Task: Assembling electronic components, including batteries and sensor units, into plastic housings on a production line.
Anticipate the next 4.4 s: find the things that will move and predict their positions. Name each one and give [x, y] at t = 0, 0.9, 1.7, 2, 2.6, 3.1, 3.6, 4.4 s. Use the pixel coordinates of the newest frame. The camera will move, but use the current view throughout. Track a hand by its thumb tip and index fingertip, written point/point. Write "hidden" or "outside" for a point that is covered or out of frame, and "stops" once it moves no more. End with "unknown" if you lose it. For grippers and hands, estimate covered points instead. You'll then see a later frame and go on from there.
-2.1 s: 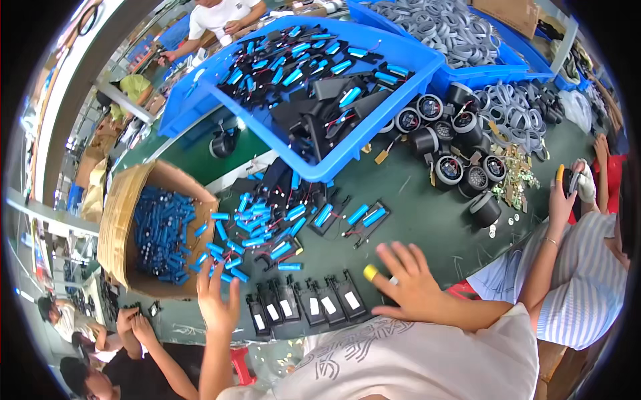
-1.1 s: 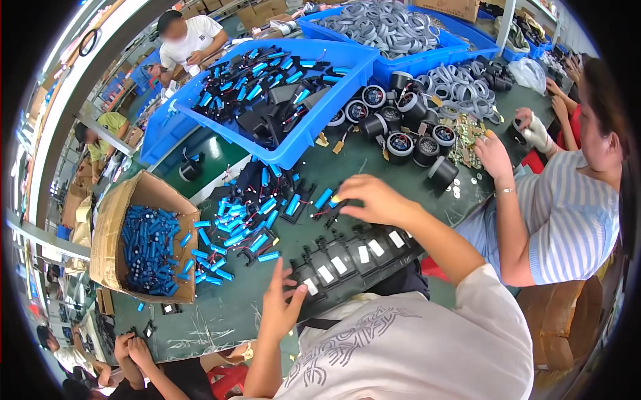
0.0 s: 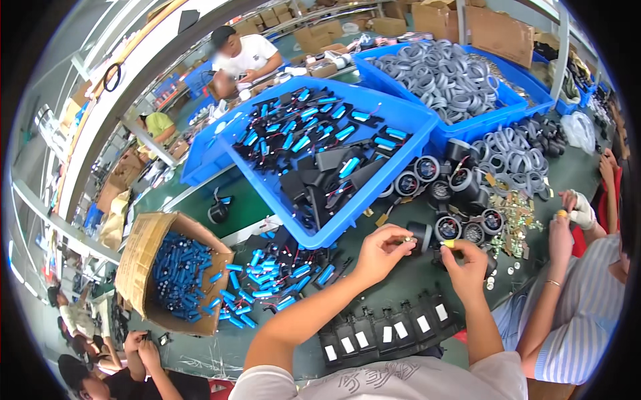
black holder with blue battery: hidden hidden hidden hidden [406, 266] [384, 272] [341, 289] hidden
black cylindrical unit with grey rim: [419, 236] [391, 246] [392, 246] [397, 246] [398, 246] [381, 256] [271, 301] [226, 212]
left hand: [410, 243]/[411, 234] [389, 267]/[395, 256] [390, 266]/[395, 257] [394, 263]/[400, 254] [380, 262]/[394, 253] [365, 267]/[379, 254] [254, 285]/[254, 268] [205, 178]/[186, 176]
right hand: [442, 250]/[448, 243] [401, 266]/[403, 263] [400, 266]/[403, 263] [404, 266]/[403, 264] [410, 276]/[414, 248] [414, 280]/[418, 262] [358, 303]/[346, 303] [347, 299]/[345, 297]

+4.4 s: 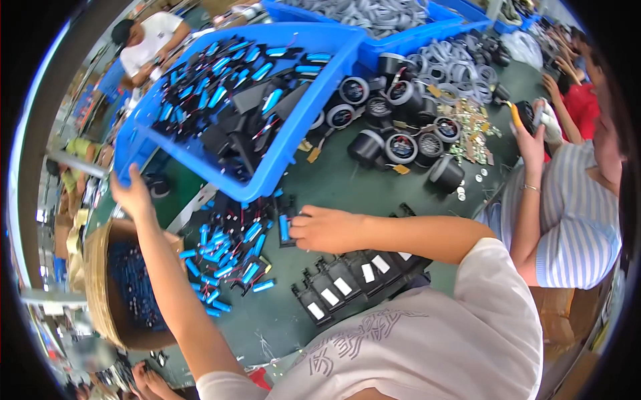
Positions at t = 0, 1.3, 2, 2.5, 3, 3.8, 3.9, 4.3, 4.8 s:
black holder with blue battery: hidden hidden hidden hidden [413, 193] [412, 232] stops
black cylindrical unit with grey rim: [366, 147] [360, 170] [354, 174] [355, 172] [373, 175] [375, 185] [373, 186] [350, 181] [200, 245]
left hand: [136, 161]/[117, 167] [345, 191]/[343, 173] [336, 196]/[335, 179] [340, 193]/[344, 177] [372, 202]/[377, 192] [374, 233]/[387, 224] [370, 233]/[383, 224] [339, 234]/[351, 220] [181, 241]/[181, 225]
right hand: [318, 245]/[315, 242] [353, 188]/[357, 177] [352, 194]/[353, 185] [350, 196]/[351, 190] [402, 193]/[399, 184] [396, 210]/[394, 179] [377, 208]/[367, 169] [341, 208]/[332, 165] [326, 202]/[320, 192]

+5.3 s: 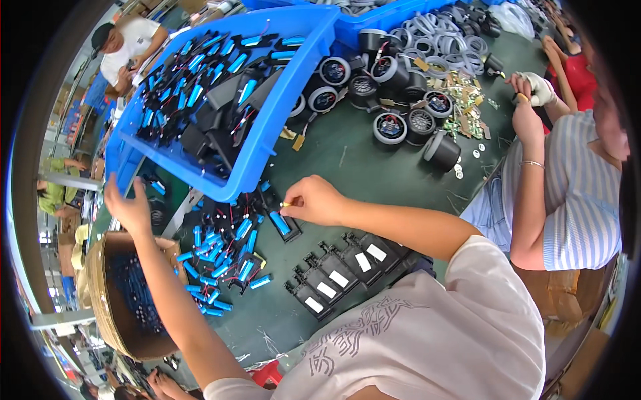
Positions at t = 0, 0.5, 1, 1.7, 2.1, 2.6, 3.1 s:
black holder with blue battery: [281, 223] [368, 177] [357, 171] [357, 196] [353, 192] [347, 198] [342, 200]
black cylindrical unit with grey rim: [296, 105] [296, 105] [303, 138] [304, 164] [305, 164] [301, 160] [303, 165]
left hand: [132, 177]/[115, 173] [313, 144]/[301, 128] [299, 183]/[297, 172] [328, 191]/[329, 174] [326, 189]/[328, 176] [319, 181]/[319, 169] [312, 215]/[328, 204]
right hand: [289, 211]/[296, 206] [381, 160]/[373, 155] [360, 166]/[367, 156] [355, 182]/[358, 175] [339, 188]/[339, 181] [333, 193]/[329, 182] [346, 158]/[346, 142]

